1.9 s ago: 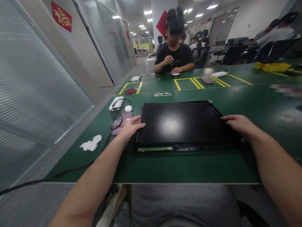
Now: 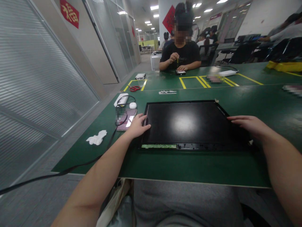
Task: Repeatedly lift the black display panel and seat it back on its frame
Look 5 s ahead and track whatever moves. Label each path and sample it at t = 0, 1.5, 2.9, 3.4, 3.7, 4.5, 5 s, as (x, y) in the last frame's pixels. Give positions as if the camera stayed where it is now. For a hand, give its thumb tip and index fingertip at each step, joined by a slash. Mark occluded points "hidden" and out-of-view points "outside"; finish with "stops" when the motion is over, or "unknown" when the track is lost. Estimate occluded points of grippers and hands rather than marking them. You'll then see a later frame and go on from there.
left hand: (150, 125)/(147, 117) (147, 124)/(149, 118) (146, 119)/(146, 110) (145, 118)/(144, 112) (146, 117)/(143, 112) (150, 113)/(150, 110) (152, 118)/(151, 108)

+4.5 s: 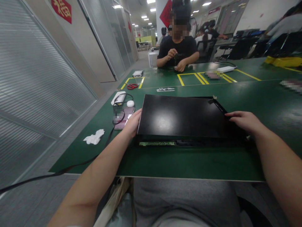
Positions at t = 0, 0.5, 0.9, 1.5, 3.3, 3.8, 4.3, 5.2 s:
black display panel: (184, 116) (184, 115) (185, 113) (186, 108) (260, 96) (261, 99) (256, 100) (256, 99)
left hand: (147, 111)/(147, 108) (149, 116)/(148, 106) (149, 115)/(149, 104) (144, 114)/(143, 102) (149, 123)/(150, 117) (150, 124)/(151, 118) (150, 125)/(152, 120) (144, 123)/(151, 119)
right hand: (230, 120)/(224, 116) (230, 120)/(224, 116) (228, 116)/(225, 114) (235, 107)/(229, 107) (274, 106)/(290, 103) (273, 109)/outside (254, 114)/(278, 109) (254, 116)/(282, 113)

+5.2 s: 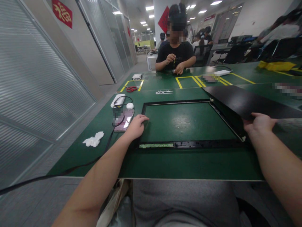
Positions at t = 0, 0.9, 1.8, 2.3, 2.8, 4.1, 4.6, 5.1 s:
black display panel: (251, 102) (221, 96) (181, 112) (179, 117) (181, 118) stops
left hand: (143, 125)/(150, 121) (145, 120)/(146, 115) (141, 116)/(140, 111) (141, 119)/(139, 116) (146, 120)/(144, 117) (150, 123)/(146, 119) (150, 123)/(147, 121) (146, 120)/(147, 118)
right hand: (250, 117)/(275, 114) (250, 108)/(256, 101) (231, 112)/(224, 111) (228, 112)/(226, 111) (230, 113)/(227, 111) unknown

